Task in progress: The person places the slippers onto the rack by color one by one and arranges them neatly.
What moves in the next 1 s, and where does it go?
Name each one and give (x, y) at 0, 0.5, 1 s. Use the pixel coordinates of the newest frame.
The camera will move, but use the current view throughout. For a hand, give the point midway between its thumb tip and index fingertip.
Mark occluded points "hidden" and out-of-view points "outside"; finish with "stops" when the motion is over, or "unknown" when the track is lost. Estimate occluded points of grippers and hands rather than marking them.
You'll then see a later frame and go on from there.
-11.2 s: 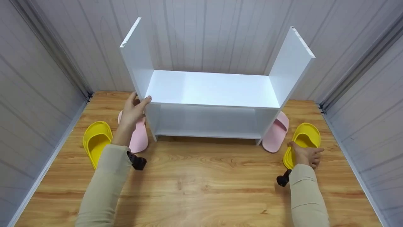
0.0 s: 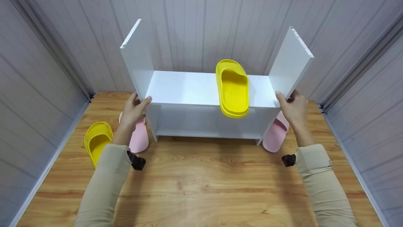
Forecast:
left hand: (145, 93) (142, 94) (119, 109)

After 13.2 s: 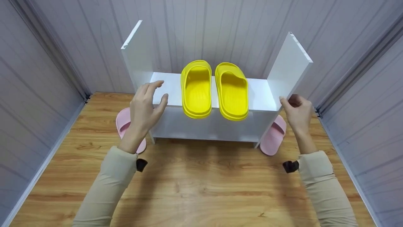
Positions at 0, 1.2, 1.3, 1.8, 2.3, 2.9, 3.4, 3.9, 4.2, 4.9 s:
left hand: (162, 86) (122, 128) (123, 130) (128, 131) stops

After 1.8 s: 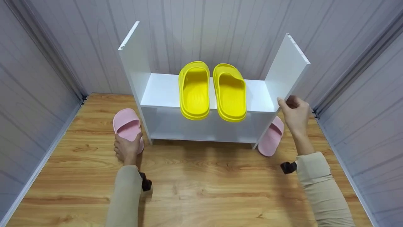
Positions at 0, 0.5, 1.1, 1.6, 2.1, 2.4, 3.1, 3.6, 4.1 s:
left hand: (126, 133) (127, 133) (128, 134) (128, 135) (128, 134) (127, 134) (126, 132) (123, 135) (120, 140)

